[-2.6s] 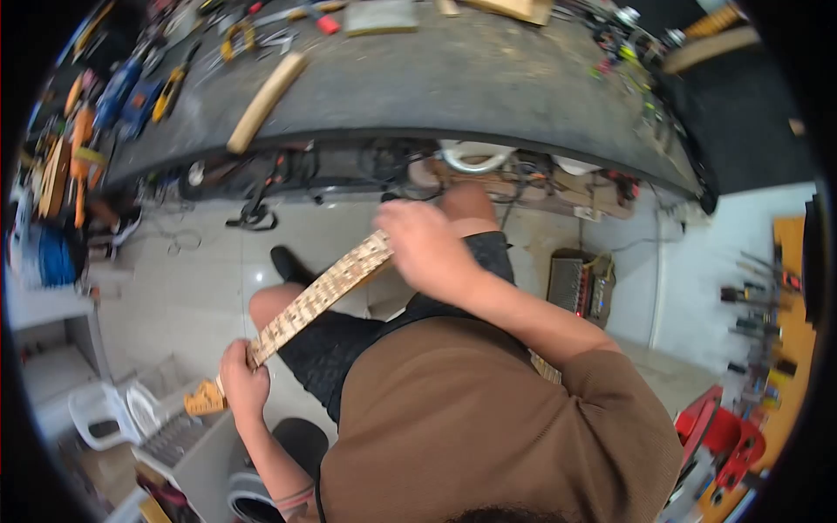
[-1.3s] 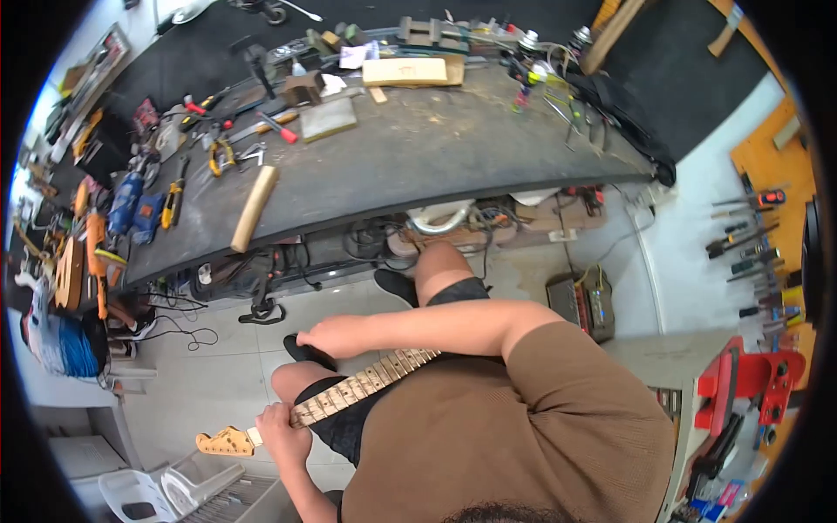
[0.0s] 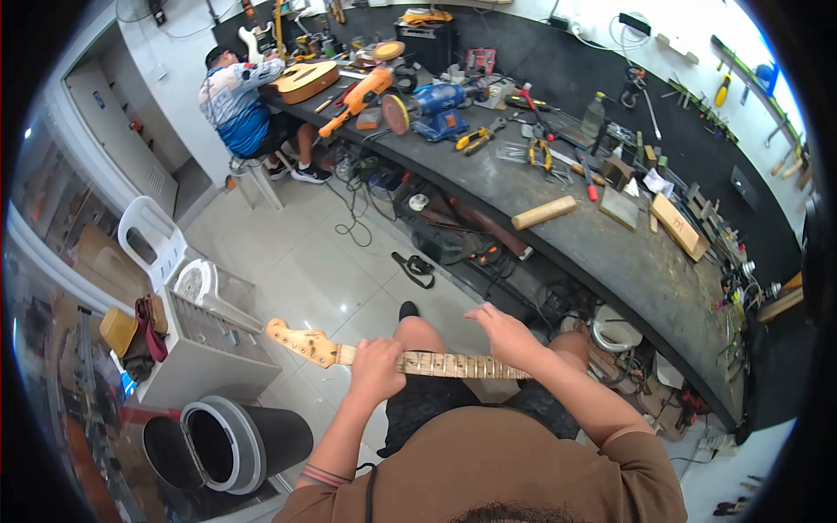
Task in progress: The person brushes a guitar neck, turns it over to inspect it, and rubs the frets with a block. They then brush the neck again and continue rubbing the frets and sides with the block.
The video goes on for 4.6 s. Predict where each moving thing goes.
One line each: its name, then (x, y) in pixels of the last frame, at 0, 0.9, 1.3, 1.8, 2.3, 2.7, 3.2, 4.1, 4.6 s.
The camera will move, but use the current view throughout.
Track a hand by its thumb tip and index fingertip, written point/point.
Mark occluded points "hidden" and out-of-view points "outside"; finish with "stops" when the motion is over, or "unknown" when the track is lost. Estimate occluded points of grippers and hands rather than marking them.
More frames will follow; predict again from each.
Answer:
maple guitar neck: (432, 363) (523, 349) (526, 365) (524, 366) (538, 359) (534, 321) (538, 304) (553, 312) (545, 323)
left hand: (396, 362)/(402, 353) (486, 353)/(490, 337) (497, 386)/(507, 352) (500, 385)/(498, 376) (506, 381)/(506, 378) (499, 348)/(504, 357) (512, 333)/(518, 337) (499, 362)/(518, 337) (506, 351)/(507, 312)
right hand: (489, 331)/(474, 320) (551, 364)/(556, 335) (565, 363)/(562, 342) (557, 361)/(549, 344) (565, 355)/(553, 339) (609, 316)/(598, 306) (589, 319)/(584, 297) (553, 308)/(553, 304) (556, 308)/(556, 302)

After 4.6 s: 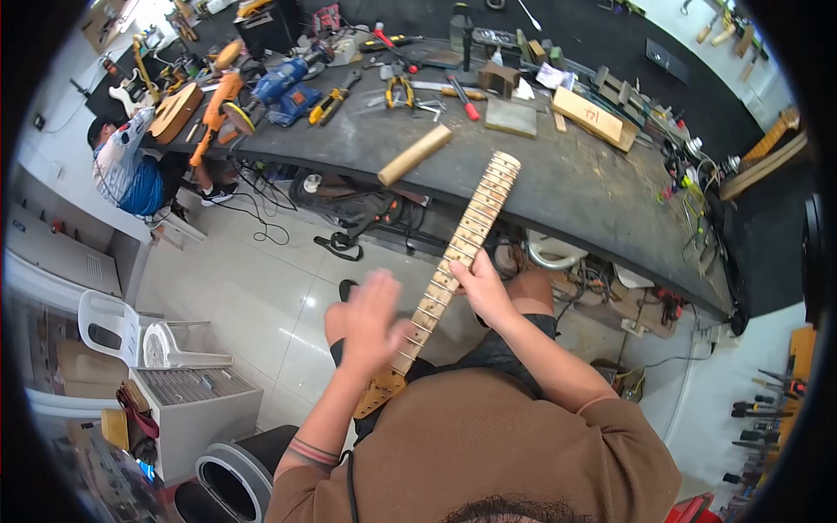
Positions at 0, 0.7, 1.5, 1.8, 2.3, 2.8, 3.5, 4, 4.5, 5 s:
maple guitar neck: (447, 277) (451, 271) (448, 275) (455, 262) (443, 256) (443, 265) (441, 271) stops
left hand: (411, 323)/(396, 282) (321, 303)/(322, 281) (423, 326)/(427, 333) (423, 319)/(430, 327) (419, 308)/(430, 315) (410, 314)/(410, 294) (392, 307)/(379, 284) (404, 305)/(395, 284) (255, 283)/(246, 265) (160, 240)/(149, 234)
right hand: (453, 259)/(454, 249) (451, 267)/(445, 264) (530, 356)/(537, 330) (548, 339)/(544, 344) (490, 320)/(482, 300) (442, 306)/(434, 295) (431, 302)/(424, 294) (434, 296)/(426, 290) (444, 284)/(431, 281) (436, 288)/(431, 275)

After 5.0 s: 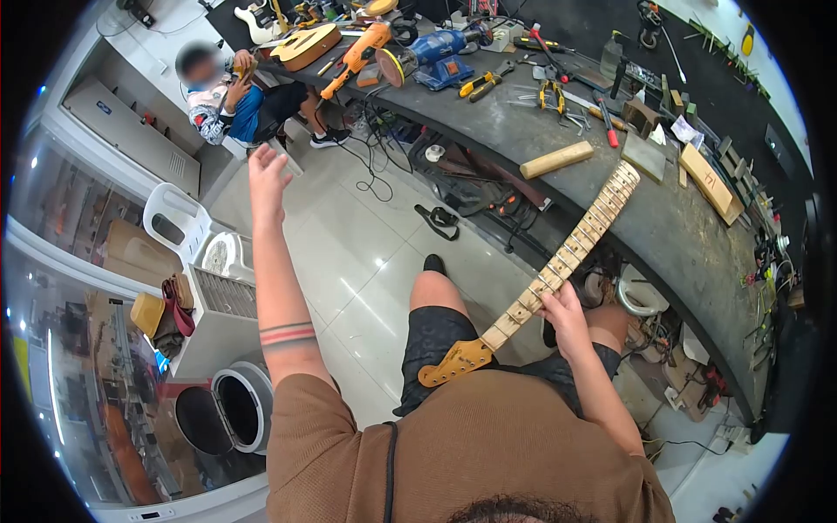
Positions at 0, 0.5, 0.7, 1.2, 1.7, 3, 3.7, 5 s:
maple guitar neck: (551, 277) (549, 280) (550, 277) (559, 264) (554, 267) (567, 284) (566, 287) (581, 270)
yellow-handled paintbrush: hidden (253, 129) (251, 136) (247, 142) (229, 141) (484, 234) (559, 195) (694, 253)
left hand: (283, 151)/(269, 142) (249, 129)/(237, 131) (243, 133)/(224, 151) (244, 128)/(239, 143) (211, 147)/(217, 145) (492, 224)/(490, 215) (580, 207)/(580, 200) (691, 272)/(701, 269)
right hand: (546, 289)/(542, 276) (544, 288)/(539, 280) (549, 272)/(545, 265) (563, 248)/(560, 244) (559, 243)/(561, 241) (568, 277)/(569, 264) (519, 322)/(523, 315) (517, 325)/(521, 309)

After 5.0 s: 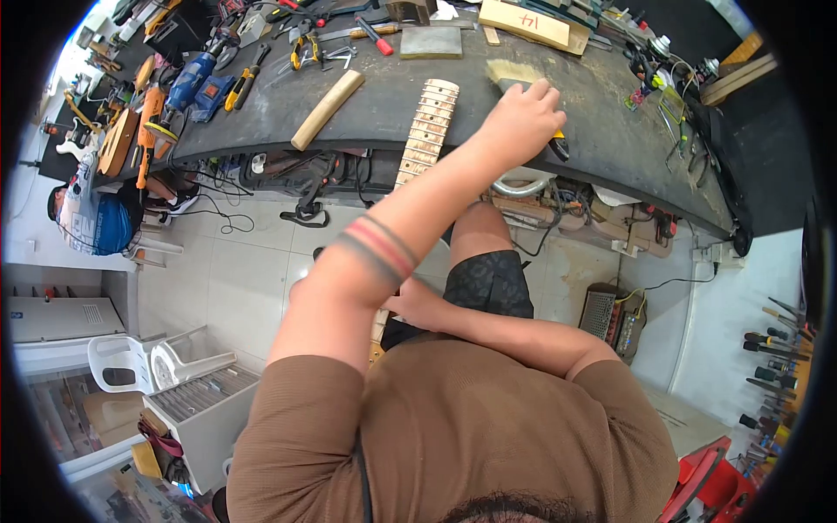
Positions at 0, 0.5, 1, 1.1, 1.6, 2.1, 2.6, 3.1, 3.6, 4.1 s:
maple guitar neck: (408, 199) (403, 220) (337, 240) (337, 241) (312, 257) (294, 272) (297, 269) (284, 272) (272, 280) (271, 284)
left hand: (539, 127)/(552, 118) (390, 286)/(388, 269) (268, 316)/(261, 303) (257, 316)/(250, 304) (219, 302)/(213, 291) (207, 317)/(201, 302) (198, 325)/(191, 306) (184, 336)/(175, 316) (191, 346)/(178, 321) (193, 342)/(180, 315)
right hand: (369, 294)/(369, 274) (440, 204)/(435, 186) (452, 150)/(445, 117) (448, 166)/(435, 131) (422, 225)/(421, 175) (402, 242)/(407, 196) (417, 232)/(425, 187) (454, 199)/(449, 163) (476, 173)/(459, 143) (487, 177)/(471, 134)

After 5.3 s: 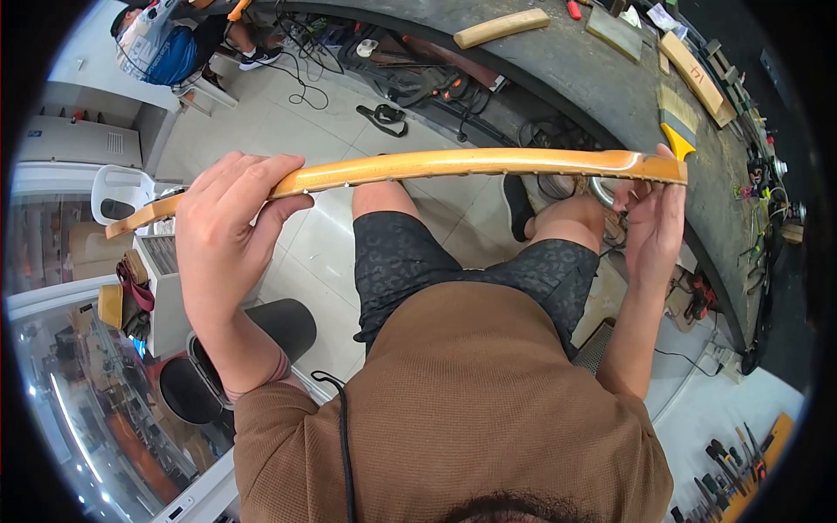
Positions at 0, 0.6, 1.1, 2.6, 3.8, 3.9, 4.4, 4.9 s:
maple guitar neck: (432, 163) (520, 168) (522, 163) (485, 190) stops
long wooden sanding block: (501, 27) (501, 27) (501, 27) (452, 206) (470, 175) (452, 210) (469, 180) (496, 135)
left hand: (301, 199)/(297, 157) (476, 233)/(476, 195) (488, 104)/(490, 80) (463, 202)/(460, 167) (479, 178)/(474, 144) (467, 202)/(460, 164) (483, 178)/(481, 147) (489, 161)/(488, 129)
right hand: (674, 179)/(655, 140) (579, 86)/(556, 88) (566, 86)/(548, 92) (560, 80)/(539, 95) stops

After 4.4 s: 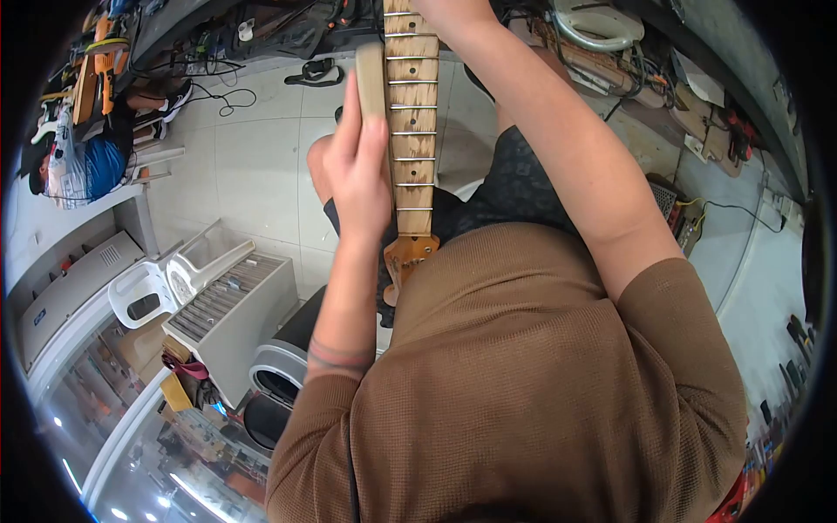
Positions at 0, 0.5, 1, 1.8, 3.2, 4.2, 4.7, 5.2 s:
maple guitar neck: (412, 105) (414, 106) (415, 102) (414, 83) (410, 43) (422, 32) (430, 32) (431, 31)
long wooden sanding block: (373, 105) (370, 30) (372, 67) outside outside outside outside outside
left hand: (378, 94)/(363, 57) (372, 68)/(353, 31) (380, 74)/(359, 35) outside outside outside outside outside

